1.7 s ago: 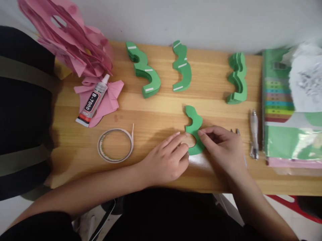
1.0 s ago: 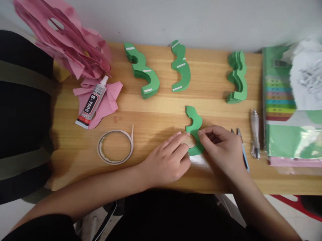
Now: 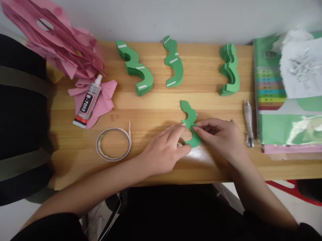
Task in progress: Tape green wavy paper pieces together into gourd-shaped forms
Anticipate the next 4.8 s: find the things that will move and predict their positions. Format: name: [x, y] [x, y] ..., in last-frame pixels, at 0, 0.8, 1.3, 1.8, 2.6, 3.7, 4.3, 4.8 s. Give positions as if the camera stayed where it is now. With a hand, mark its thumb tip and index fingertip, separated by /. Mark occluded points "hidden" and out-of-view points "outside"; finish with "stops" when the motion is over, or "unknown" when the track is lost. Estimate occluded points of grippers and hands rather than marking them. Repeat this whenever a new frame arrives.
left hand: [181, 146]/[184, 147] [183, 149]/[190, 142] [188, 138]/[190, 130] [196, 145]/[190, 132] [193, 143]/[191, 129] [194, 143]/[190, 129] [190, 132]/[186, 116] [195, 136]/[192, 111]
right hand: [194, 128]/[194, 129] [194, 145]/[194, 131] [196, 154]/[196, 140] [184, 109]/[186, 103] [184, 108]/[184, 101] [185, 108]/[185, 105] [194, 105]/[186, 101] [222, 120]/[208, 110]

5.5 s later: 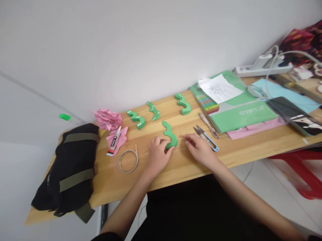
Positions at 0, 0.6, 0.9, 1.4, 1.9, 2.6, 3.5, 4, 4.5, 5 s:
green wavy paper piece: [170, 135] [166, 136] [163, 132] [152, 112] [142, 121] [139, 125] [141, 123] [142, 122] stops
left hand: [173, 147]/[171, 144] [152, 142]/[159, 140] [156, 130]/[151, 118] [146, 97]/[148, 99] [141, 101]/[143, 107] [135, 101]/[138, 105] [137, 101]/[141, 106] [137, 101]/[143, 104] stops
right hand: [187, 142]/[181, 138] [170, 140]/[173, 138] [173, 136]/[171, 137] [159, 108]/[158, 104] [157, 112]/[146, 108] [157, 114]/[147, 115] [160, 111]/[148, 114] [159, 112]/[150, 114] [161, 112]/[154, 115] [159, 112]/[154, 113]

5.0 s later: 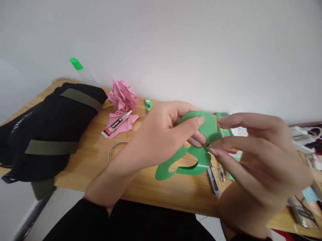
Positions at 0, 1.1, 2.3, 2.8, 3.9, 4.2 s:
green wavy paper piece: [191, 146] [200, 144] [214, 131] [216, 132] [213, 136] [212, 139]
left hand: [203, 118]/[214, 131] [203, 113]/[200, 118] [211, 105]/[215, 108] [216, 105]/[219, 106] [214, 107]/[218, 109] [213, 106]/[217, 109]
right hand: [213, 142]/[216, 145] [264, 125]/[261, 126] [230, 137]/[250, 128] [230, 138]/[250, 133] [232, 135]/[250, 126] [231, 137]/[252, 124]

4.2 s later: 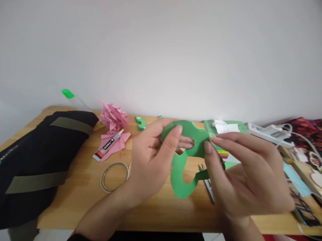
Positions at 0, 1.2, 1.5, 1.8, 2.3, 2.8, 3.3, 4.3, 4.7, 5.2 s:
green wavy paper piece: [188, 153] [182, 151] [183, 150] [184, 151] [184, 152] [177, 144] [198, 111] [181, 119] [193, 115] [184, 120]
left hand: [182, 126]/[186, 128] [183, 127]/[186, 130] [184, 126]/[186, 131] [185, 128]/[187, 133] [185, 128]/[188, 133] [176, 119]/[176, 122] [205, 145]/[198, 128] [192, 141]/[196, 142] [193, 143]/[199, 143] [194, 143]/[199, 145]
right hand: [207, 147]/[213, 138] [210, 154]/[217, 152] [206, 145]/[204, 140] [202, 147]/[201, 144] [203, 147]/[203, 144] [193, 156]/[190, 145] [204, 136]/[208, 126] [201, 144]/[200, 138] [202, 143]/[202, 144] [202, 143]/[202, 140]

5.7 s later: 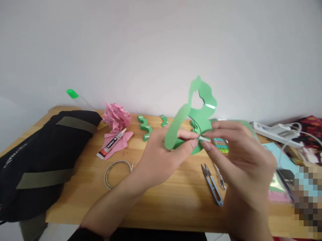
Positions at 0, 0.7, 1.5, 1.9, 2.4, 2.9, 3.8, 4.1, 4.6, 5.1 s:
green wavy paper piece: [194, 115] [177, 127] [176, 127] [181, 128] [180, 129] [183, 122] [195, 111] [196, 112] [191, 111] [190, 113]
left hand: [194, 140]/[200, 143] [196, 143]/[200, 140] [194, 143]/[203, 143] [195, 146]/[204, 145] [197, 146]/[203, 143] [196, 143]/[200, 139] [194, 142]/[198, 138] [194, 142]/[196, 138] [192, 141]/[195, 137] [197, 143]/[196, 139]
right hand: [204, 143]/[206, 138] [204, 145]/[202, 140] [204, 145]/[202, 141] [204, 143]/[205, 145] [206, 143]/[206, 144] [213, 144]/[217, 144] [222, 143]/[228, 145] [245, 124]/[251, 122] [247, 128]/[249, 134] [244, 118]/[243, 119]

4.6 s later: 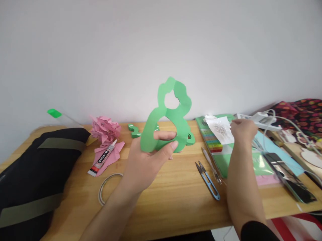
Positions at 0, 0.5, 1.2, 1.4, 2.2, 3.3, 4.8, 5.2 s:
green wavy paper piece: [169, 115] [168, 117] [173, 125] [173, 124] [176, 121] [173, 121] [159, 142] [159, 179]
left hand: [174, 143]/[176, 139] [178, 144]/[177, 140] [182, 146]/[182, 144] [182, 147]/[182, 145] [178, 148]/[182, 145] [182, 145]/[181, 143] [134, 112]/[154, 128] [141, 174]/[155, 169]
right hand: [231, 121]/[233, 126] [221, 113]/[221, 115] [192, 150]/[190, 150] [192, 150]/[190, 150] [191, 148]/[190, 143] [193, 146]/[190, 146] [175, 155]/[177, 152] [167, 196]/[168, 195]

